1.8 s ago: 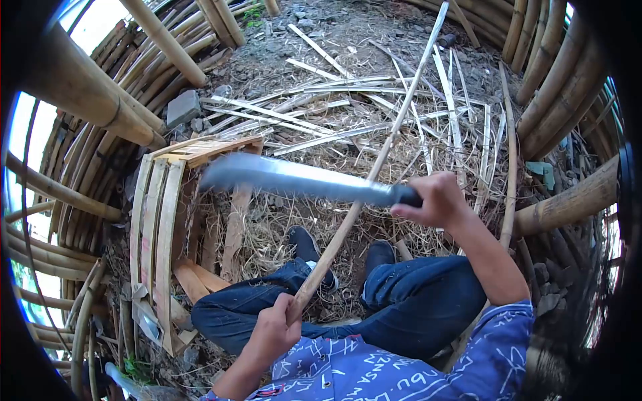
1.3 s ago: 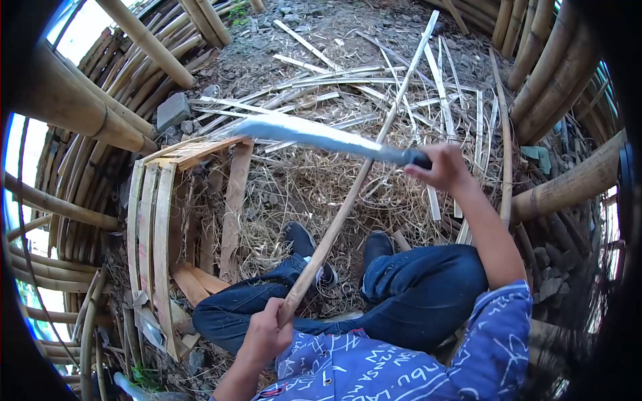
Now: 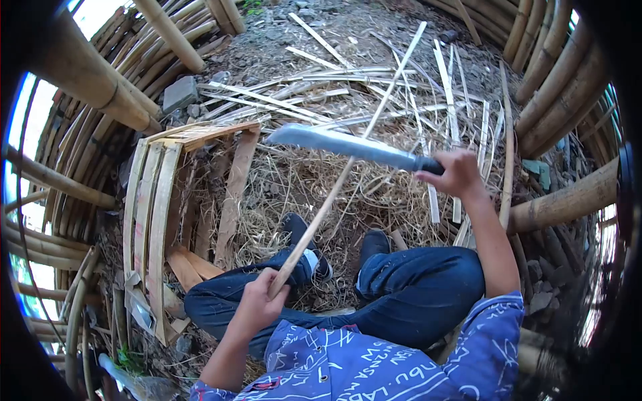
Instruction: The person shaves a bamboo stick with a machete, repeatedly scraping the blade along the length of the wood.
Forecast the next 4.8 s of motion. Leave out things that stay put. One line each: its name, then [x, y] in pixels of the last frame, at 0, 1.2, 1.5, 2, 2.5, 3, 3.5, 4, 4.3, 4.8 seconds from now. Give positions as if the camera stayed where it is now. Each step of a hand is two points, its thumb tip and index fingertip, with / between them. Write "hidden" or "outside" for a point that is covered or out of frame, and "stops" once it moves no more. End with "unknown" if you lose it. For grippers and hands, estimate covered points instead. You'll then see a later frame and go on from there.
machete with black handle: [356, 147] [305, 217] [309, 216] [311, 213] [292, 236] [310, 219] [317, 187] [331, 183] [292, 222] [276, 241]
long bamboo stick: [353, 159] [366, 171] [368, 174] [339, 204] [328, 221] [328, 214] [323, 214] [326, 223] [321, 223] [321, 224]
left hand: [285, 284]/[278, 278] [350, 255]/[334, 273] [351, 257]/[338, 273] [320, 269]/[322, 274] [301, 280]/[300, 289] [288, 295]/[289, 306] [282, 294]/[280, 304] [280, 310]/[279, 317] [274, 306]/[272, 310] [275, 305]/[272, 307]
right hand: [415, 175]/[440, 169] [368, 223]/[388, 204] [370, 221]/[390, 204] [369, 221]/[393, 209] [335, 249]/[359, 245] [339, 244]/[359, 247] [343, 213]/[363, 220] [356, 203]/[377, 210] [333, 240]/[355, 239] [312, 260]/[336, 257]

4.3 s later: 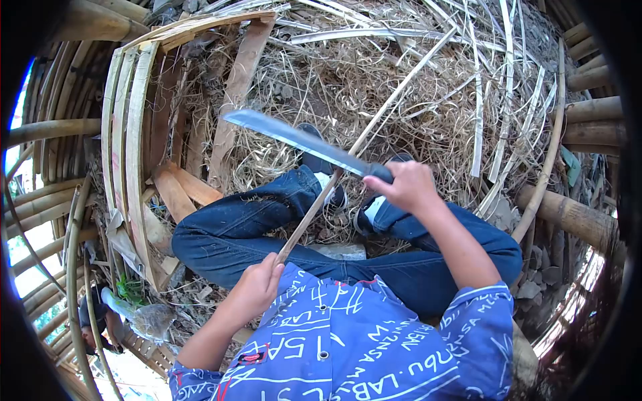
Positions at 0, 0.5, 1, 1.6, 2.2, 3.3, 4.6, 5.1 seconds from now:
machete with black handle: [311, 144] [289, 172] [306, 150] [340, 119] [277, 160] [319, 137] [384, 79] [374, 99]
long bamboo stick: [353, 152] [352, 154] [356, 154] [350, 156] [336, 159] [346, 162] [340, 154] [337, 159]
left hand: [281, 262]/[277, 266] [282, 261]/[277, 262] [286, 260]/[280, 261] [276, 268]/[271, 268] [271, 261]/[264, 262] [280, 272]/[276, 275] [260, 285]/[260, 287] [250, 289]/[251, 295]
right hand: [365, 179]/[390, 179] [337, 207]/[365, 201] [353, 192]/[375, 197] [383, 153]/[403, 161] [335, 204]/[355, 202] [364, 168]/[387, 172] [411, 116]/[429, 127] [398, 136]/[417, 143]

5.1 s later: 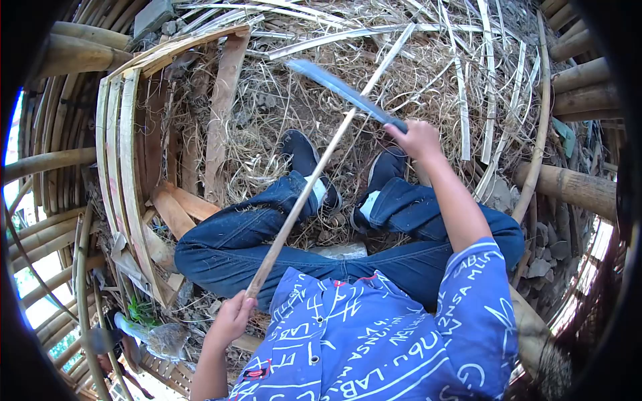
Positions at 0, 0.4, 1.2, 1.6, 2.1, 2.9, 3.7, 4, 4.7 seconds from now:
machete with black handle: [353, 96] [313, 131] [301, 153] [300, 161] [293, 163] [301, 149] [314, 121] [365, 83] [406, 55]
long bamboo stick: [323, 160] [323, 158] [327, 167] [329, 172] [324, 172] [323, 176] [319, 159] [327, 171] [315, 145]
left hand: [252, 296]/[255, 302] [258, 285]/[261, 293] [275, 277]/[274, 290] [279, 285]/[279, 297] [275, 285]/[275, 298] [270, 296]/[266, 307] [265, 301]/[266, 311] [261, 313]/[263, 322] [254, 297]/[255, 308]
right hand: [381, 130]/[402, 135] [365, 159]/[393, 152] [339, 197]/[360, 200] [343, 202]/[369, 198] [341, 197]/[369, 191] [356, 174]/[384, 171] [367, 164]/[392, 165] [399, 129]/[418, 135] [429, 115]/[436, 134]

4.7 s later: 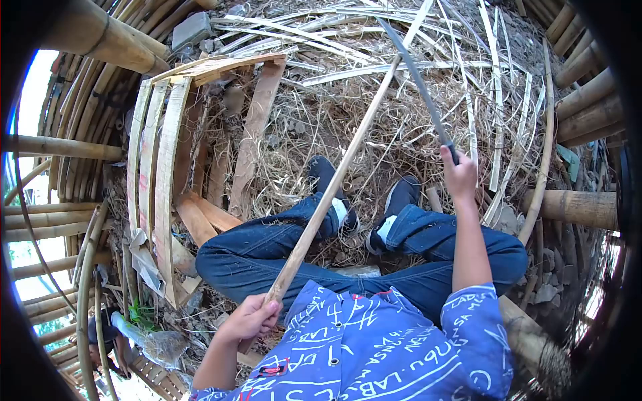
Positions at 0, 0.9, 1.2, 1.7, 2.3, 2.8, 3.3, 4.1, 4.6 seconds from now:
machete with black handle: [423, 91] [279, 194] [267, 192] [307, 158] [298, 167] [286, 188] [308, 154] [371, 101] [329, 139]
long bamboo stick: [345, 165] [302, 158] [326, 157] [333, 164] [335, 158] [332, 163] [321, 170] [327, 183] [321, 173]
left hand: [276, 299]/[276, 310] [276, 259]/[269, 263] [288, 266]/[283, 269] [292, 271]/[287, 274] [289, 270]/[285, 274] [289, 269]/[284, 273] [283, 275]/[278, 276] [284, 293]/[279, 294] [280, 282]/[276, 284]
right hand: [441, 144]/[447, 162] [332, 234]/[350, 232] [322, 222]/[345, 219] [348, 194]/[368, 197] [344, 201]/[367, 202] [335, 215]/[356, 214] [347, 180]/[367, 183] [393, 128]/[412, 142] [364, 168]/[387, 173]

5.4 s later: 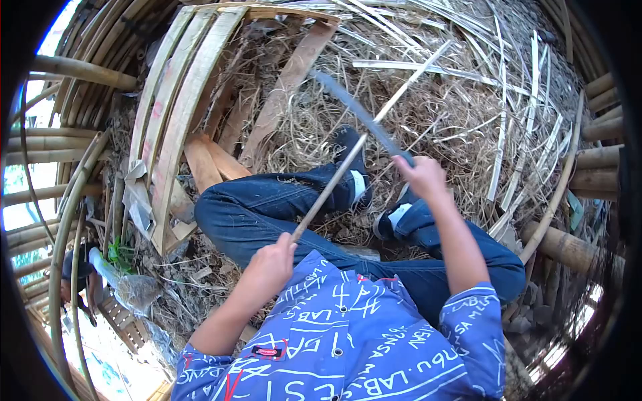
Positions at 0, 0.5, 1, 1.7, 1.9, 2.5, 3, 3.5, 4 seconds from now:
machete with black handle: [367, 119] [314, 144] [367, 105] [410, 85] [439, 83] [331, 130] [333, 140] [310, 147] [348, 111]
left hand: [295, 242]/[289, 244] [293, 229]/[286, 230] [295, 228]/[289, 227] [282, 245]/[277, 244] [268, 253]/[261, 253] [295, 238]/[294, 243] [296, 242]/[293, 243] [295, 236]/[287, 237] [289, 241]/[284, 243]
right hand: [394, 157]/[412, 171] [360, 186]/[380, 193] [397, 142]/[412, 152] [425, 121]/[439, 137] [451, 112]/[462, 131] [377, 178]/[388, 187] [370, 175]/[392, 189] [356, 185]/[377, 192] [386, 143]/[406, 151]

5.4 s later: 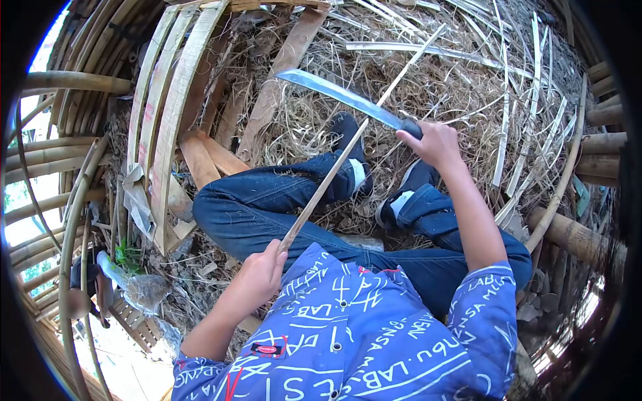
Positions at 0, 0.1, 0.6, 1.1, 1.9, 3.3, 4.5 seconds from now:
machete with black handle: [356, 101] [389, 79] [397, 82] [304, 168] [314, 155] [320, 145] [388, 83]
long bamboo stick: [351, 144] [353, 141] [360, 144] [356, 138] [366, 145] [368, 147] [368, 156]
left hand: [284, 250]/[280, 252] [282, 256]/[277, 257] [289, 238]/[292, 253] [296, 233]/[288, 247] [307, 241]/[292, 239] [297, 247]/[294, 238] [288, 270]/[286, 258]
right hand: [398, 131]/[421, 130] [416, 110]/[435, 122] [417, 135]/[422, 154] [349, 212]/[364, 218] [356, 202]/[374, 210] [371, 182]/[391, 183] [414, 127]/[432, 133]

